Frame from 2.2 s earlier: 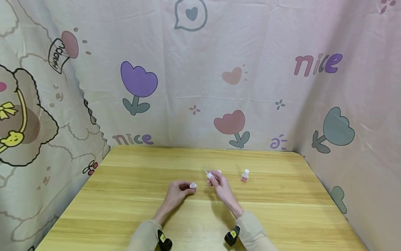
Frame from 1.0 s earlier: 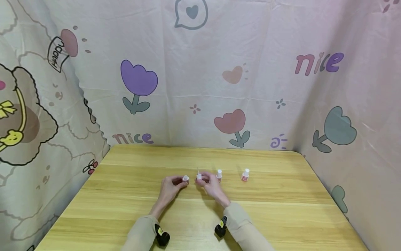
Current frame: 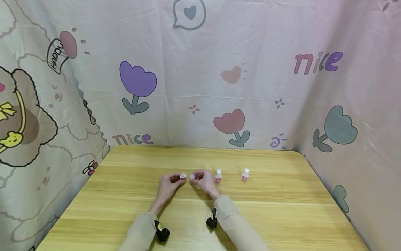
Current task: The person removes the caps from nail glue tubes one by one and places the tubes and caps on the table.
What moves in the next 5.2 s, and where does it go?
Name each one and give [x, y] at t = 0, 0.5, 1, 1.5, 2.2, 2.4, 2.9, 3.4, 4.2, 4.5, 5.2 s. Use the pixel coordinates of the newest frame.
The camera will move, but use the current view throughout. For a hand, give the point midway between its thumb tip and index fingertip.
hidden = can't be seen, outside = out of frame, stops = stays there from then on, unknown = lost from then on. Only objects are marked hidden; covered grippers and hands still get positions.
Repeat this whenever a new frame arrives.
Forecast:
left hand: [180, 180] [179, 179] [180, 179] [175, 178] [174, 184] [177, 185] [187, 190] [197, 190] [210, 182] [214, 179] [217, 178]
right hand: [187, 181] [186, 180] [186, 180] [188, 181] [200, 186] [207, 187] [224, 187] [232, 189] [236, 189] stops

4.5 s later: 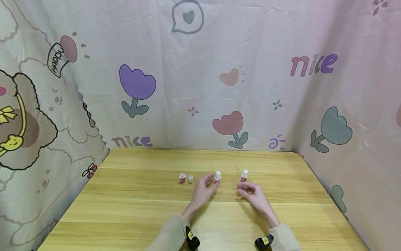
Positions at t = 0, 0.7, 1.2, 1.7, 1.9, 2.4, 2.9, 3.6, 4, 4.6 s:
small nail glue bottle with pink label: [217, 180] [218, 179] [218, 180] [217, 181] [216, 182] [211, 187] [211, 189] stops
white glue cap with brush: [218, 173] [218, 173] [218, 173] [217, 175] [216, 177] [212, 182] stops
left hand: [213, 180] [217, 179] [217, 180] [216, 182] [214, 185] [211, 191] [209, 193] [209, 194] stops
right hand: [235, 190] [236, 190] [235, 190] [234, 191] [234, 191] [230, 191] [223, 190] [216, 189] [214, 188] [209, 188]

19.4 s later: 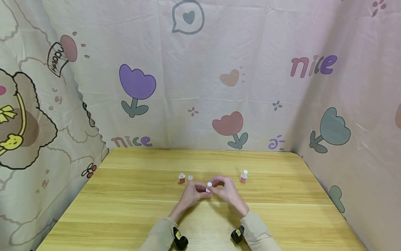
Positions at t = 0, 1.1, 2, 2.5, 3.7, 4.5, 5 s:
right hand: [204, 188] [205, 188] [204, 189] [204, 189] [206, 185] [207, 183] [210, 181]

